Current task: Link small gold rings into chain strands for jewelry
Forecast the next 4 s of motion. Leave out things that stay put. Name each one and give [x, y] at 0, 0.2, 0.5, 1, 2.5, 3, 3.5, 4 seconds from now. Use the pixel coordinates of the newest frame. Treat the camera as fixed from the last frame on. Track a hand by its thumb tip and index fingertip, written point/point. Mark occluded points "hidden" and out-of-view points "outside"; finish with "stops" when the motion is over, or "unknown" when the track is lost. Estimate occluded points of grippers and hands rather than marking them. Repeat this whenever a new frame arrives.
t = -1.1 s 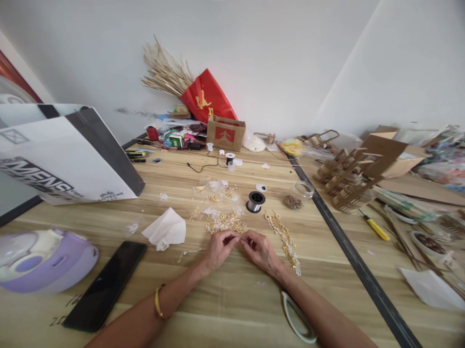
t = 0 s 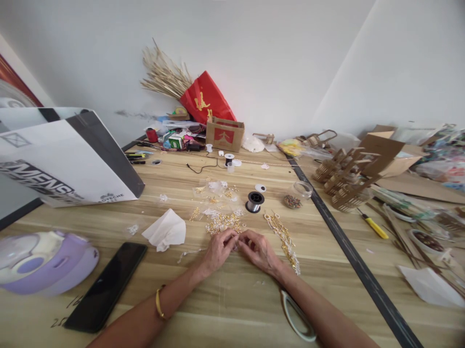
left hand: [240, 237]/[240, 243] [240, 239]/[240, 244] [239, 238]/[240, 243] [236, 247]/[243, 241] [235, 251]/[245, 238] [239, 241]/[240, 244] [240, 239]/[236, 246] [238, 234]/[235, 243]
right hand: [240, 243]/[240, 246] [242, 243]/[242, 248] [243, 242]/[241, 245] [247, 235]/[246, 239] [248, 232]/[247, 237] [246, 233]/[245, 238] [241, 244]/[238, 246] [242, 241]/[239, 242]

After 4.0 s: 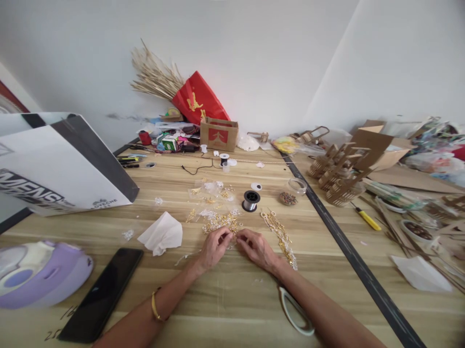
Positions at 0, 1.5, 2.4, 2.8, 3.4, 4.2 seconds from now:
black spool of clear thread: [251, 200] [249, 207] [239, 191] [239, 193] [252, 193] [252, 193]
thin thread strand with small gold pieces: [235, 236] [232, 250] [222, 247] [223, 248] [233, 245] [234, 238]
left hand: [234, 234]/[232, 243] [241, 272]/[233, 277] [235, 281]/[229, 284] [236, 283]/[229, 286] [236, 245]/[233, 253] [235, 239]/[233, 246]
right hand: [239, 241]/[236, 242] [252, 208]/[245, 200] [251, 200]/[244, 183] [243, 197]/[233, 184] [239, 215]/[232, 207] [237, 243]/[235, 244]

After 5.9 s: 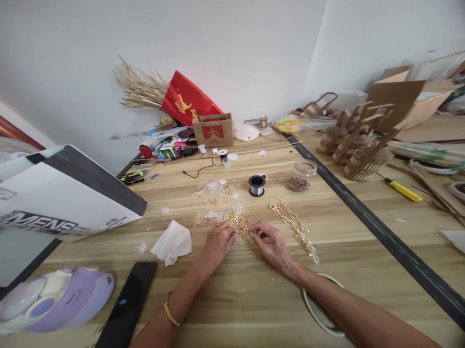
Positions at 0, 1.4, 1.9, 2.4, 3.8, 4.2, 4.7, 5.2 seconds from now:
left hand: [233, 234]/[236, 237] [232, 230]/[234, 233] [232, 232]/[234, 234] [233, 230]/[235, 231] [234, 232]/[232, 228] [236, 234]/[234, 229] stops
right hand: [251, 233]/[249, 235] [257, 223]/[257, 228] [256, 223]/[259, 228] [252, 229]/[252, 233] [240, 233]/[239, 236] [240, 234]/[238, 235] [239, 234]/[238, 237] [236, 236]/[235, 232]

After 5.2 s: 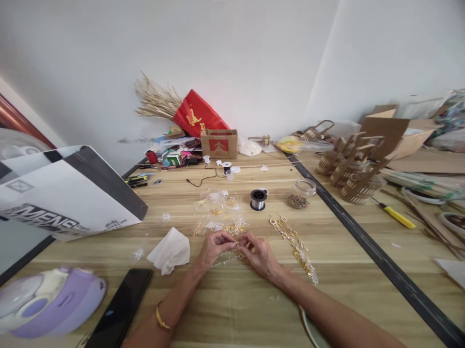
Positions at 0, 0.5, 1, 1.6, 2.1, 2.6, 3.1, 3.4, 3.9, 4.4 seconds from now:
left hand: [237, 246]/[234, 243] [238, 246]/[235, 248] [238, 246]/[236, 247] [237, 244]/[237, 246] [232, 252]/[235, 253] [229, 243]/[231, 248] [226, 249]/[228, 252] [228, 248]/[228, 251] stops
right hand: [238, 247]/[237, 243] [236, 250]/[236, 247] [236, 251]/[238, 247] [240, 245]/[238, 248] [243, 238]/[242, 238] stops

